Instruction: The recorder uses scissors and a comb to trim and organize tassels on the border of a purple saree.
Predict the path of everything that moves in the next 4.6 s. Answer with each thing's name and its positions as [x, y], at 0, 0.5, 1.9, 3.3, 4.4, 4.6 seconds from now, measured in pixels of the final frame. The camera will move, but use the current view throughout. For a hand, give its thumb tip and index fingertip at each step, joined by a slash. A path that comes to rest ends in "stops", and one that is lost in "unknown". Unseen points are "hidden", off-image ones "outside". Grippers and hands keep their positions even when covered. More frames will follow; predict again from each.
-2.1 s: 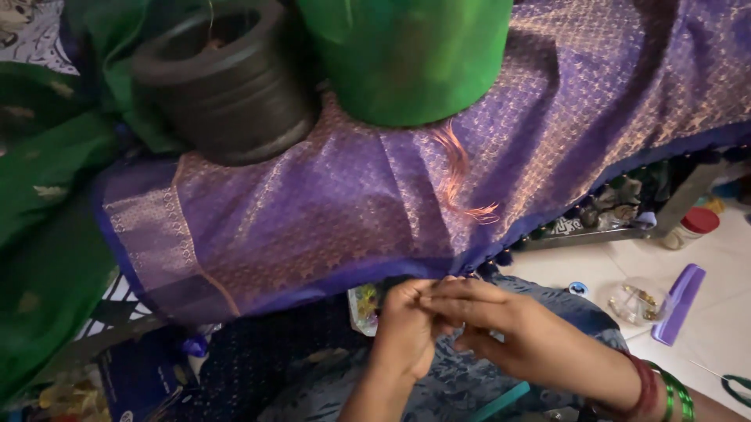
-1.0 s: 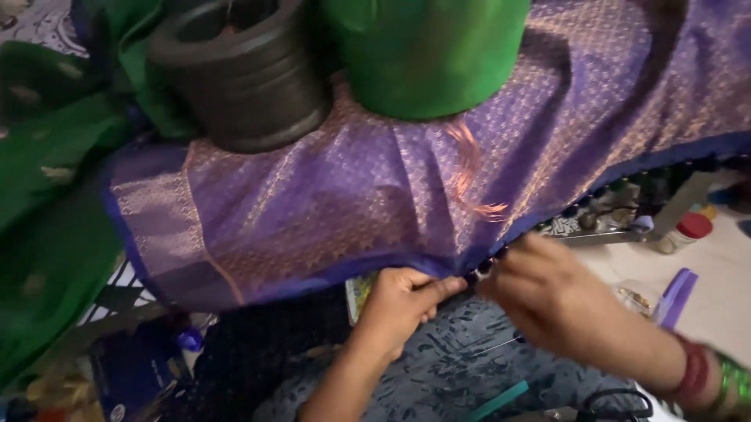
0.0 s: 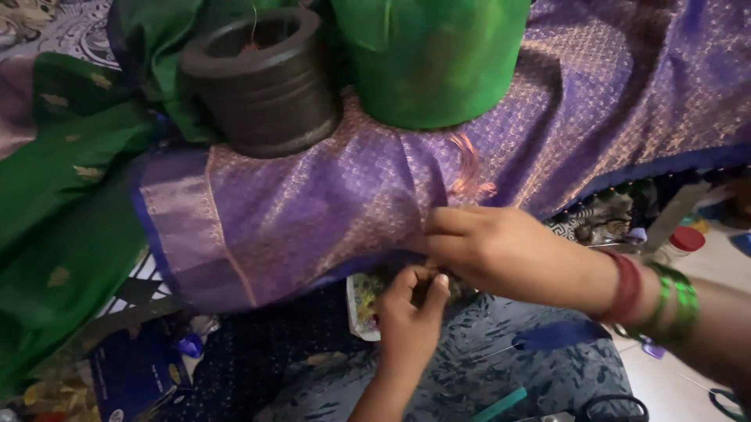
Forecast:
purple and green saree: [393, 197] [395, 193] [408, 189] stops
right hand: [448, 271]/[430, 252] [500, 298]/[479, 291] [448, 271]/[441, 259] [465, 266]/[461, 268] [478, 284]/[455, 265] [472, 280]/[460, 264]

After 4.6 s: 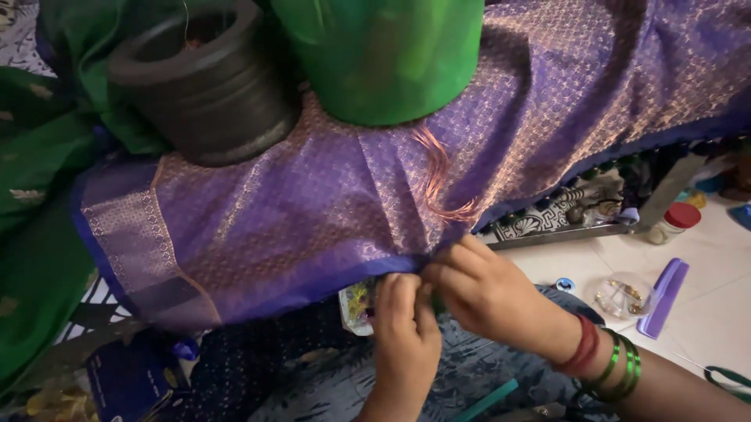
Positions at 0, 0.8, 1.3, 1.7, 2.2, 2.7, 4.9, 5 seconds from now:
purple and green saree: [352, 202] [348, 201] [348, 201] [348, 201] [348, 201] [348, 201] hidden [404, 210]
dark green thread bundle: [437, 305] [435, 309] [434, 312] [418, 301] [435, 297] [421, 312] [384, 275] [384, 275]
left hand: [424, 284]/[418, 285] [449, 303]/[442, 297] [400, 291]/[404, 278] [400, 271]/[395, 275] [426, 273]/[427, 265] [411, 283]/[412, 284] [175, 78]/[122, 39] [249, 50]/[210, 54]
right hand: [446, 290]/[431, 275] [447, 284]/[446, 280] [445, 285]/[440, 276] [466, 288]/[435, 280] [462, 286]/[446, 278] [437, 290]/[415, 271] unknown

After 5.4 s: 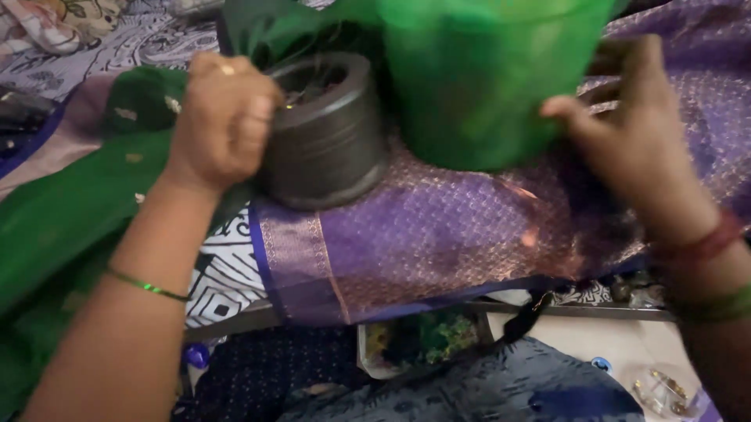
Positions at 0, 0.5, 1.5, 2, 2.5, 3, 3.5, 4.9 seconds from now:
black-handled scissors: hidden hidden outside outside [618, 364] [654, 330] [633, 295] outside
green plastic bucket: [487, 73] [444, 95] stops
purple and green saree: [481, 229] [481, 229] [481, 229] [481, 229] [481, 229] [465, 209] [475, 209] [475, 209]
dark green thread bundle: [519, 325] [519, 325] [519, 316] [519, 314] [514, 313] [510, 313] [505, 313] [472, 412]
left hand: [291, 108]/[281, 114] [417, 329]/[415, 333] [502, 268]/[506, 274] [511, 274]/[505, 278] [497, 291]/[496, 292] [508, 262]/[506, 262] [505, 281]/[511, 281] outside
right hand: [555, 96]/[605, 47] [673, 252]/[668, 255] outside outside outside/[665, 421] [694, 398]/[698, 358] [656, 358]/[664, 297] outside/[582, 418]

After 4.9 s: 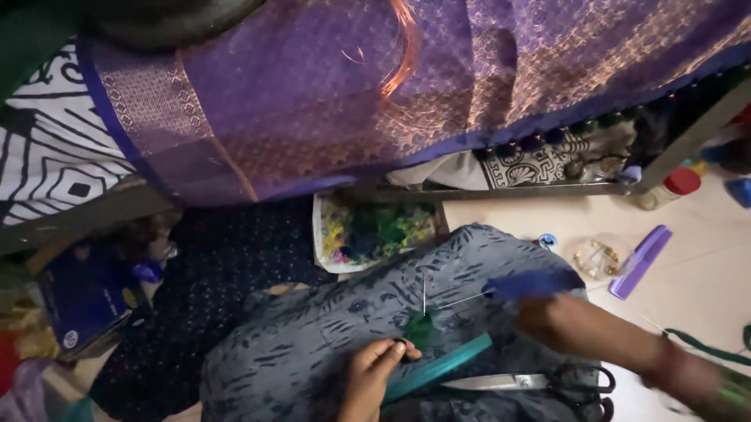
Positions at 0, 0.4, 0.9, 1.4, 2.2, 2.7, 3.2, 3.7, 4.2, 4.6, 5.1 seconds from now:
purple and green saree: [405, 88] [405, 88] [405, 88] [405, 88] [433, 62] [436, 73] [428, 75] [427, 74] [444, 71] [451, 59] [431, 65]
dark green thread bundle: [419, 329] [399, 316] [442, 287] [511, 239] [500, 244] [483, 249] [466, 253] [449, 257] [461, 242] [472, 224] [468, 216]
left hand: [401, 348]/[410, 351] [355, 337]/[371, 338] [353, 270]/[352, 279] [433, 300]/[415, 303] [470, 177]/[483, 187] [451, 208]/[458, 209] [458, 217]/[461, 211] [456, 205]/[468, 226] [452, 197]/[465, 213] [460, 192]/[484, 213] [454, 181]/[472, 183]
right hand: [525, 334]/[522, 329] [432, 295]/[418, 290] [466, 207]/[471, 202] [638, 179]/[620, 184] [515, 241]/[519, 237] [475, 212]/[468, 217] [483, 222]/[476, 224] [489, 231]/[491, 215] [476, 203]/[481, 192] [513, 166]/[520, 166] [508, 154]/[517, 156]

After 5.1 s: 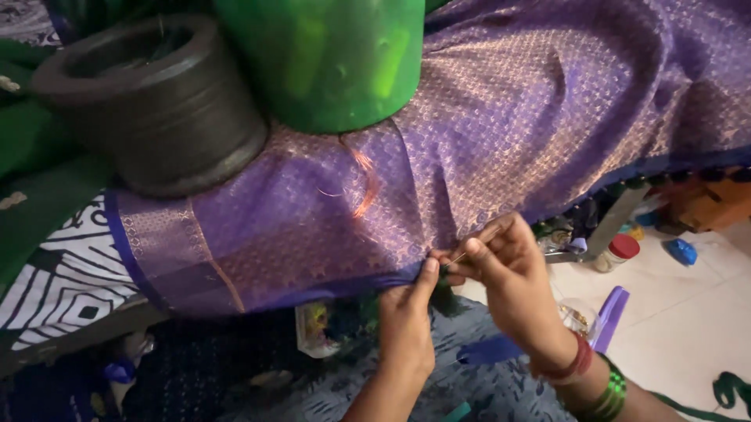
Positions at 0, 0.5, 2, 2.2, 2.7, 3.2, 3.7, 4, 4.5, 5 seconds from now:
teal comb: [456, 413] [456, 413] [456, 413] outside outside [523, 281] [517, 283] [508, 362] [477, 413] [477, 413]
dark green thread bundle: [445, 295] [477, 234] [430, 307] [430, 301] [429, 285] [436, 325] [436, 325] [447, 314] [431, 314] [438, 307]
left hand: [431, 263]/[447, 262] [436, 276]/[451, 281] [434, 270]/[435, 260] [433, 263]/[435, 258] [437, 264]/[444, 269] [435, 267]/[441, 272] [432, 265]/[437, 273] [431, 269]/[441, 275] [431, 300]/[446, 303] [435, 274]/[441, 286]
right hand: [473, 239]/[480, 239] [559, 166]/[568, 174] [445, 384]/[442, 380] outside outside/[426, 404] [511, 300]/[477, 285] [506, 295]/[477, 281] [506, 363]/[491, 359] [449, 271]/[435, 285] [440, 291]/[433, 302]

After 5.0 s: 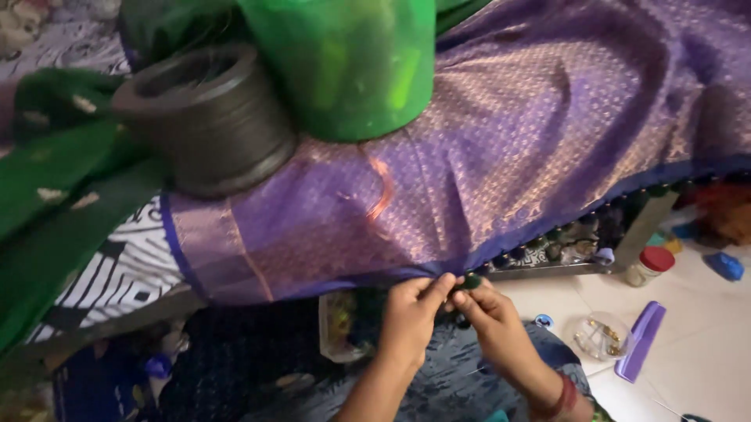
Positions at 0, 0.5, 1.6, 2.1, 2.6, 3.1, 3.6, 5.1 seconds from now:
dark green thread bundle: [455, 312] [458, 308] [460, 313] [459, 299] [467, 303] [475, 306] [455, 312] hidden
left hand: [452, 280]/[459, 292] [449, 277]/[450, 280] [467, 278]/[473, 289] [443, 276]/[451, 279] [456, 288]/[465, 291] [461, 280]/[472, 285] [467, 291]/[469, 285] [446, 293]/[448, 292]
right hand: [458, 297]/[451, 307] [464, 284]/[452, 289] [487, 310]/[484, 304] outside [462, 338]/[440, 299] [498, 330]/[492, 321] [489, 296]/[476, 286] [499, 313]/[477, 309]

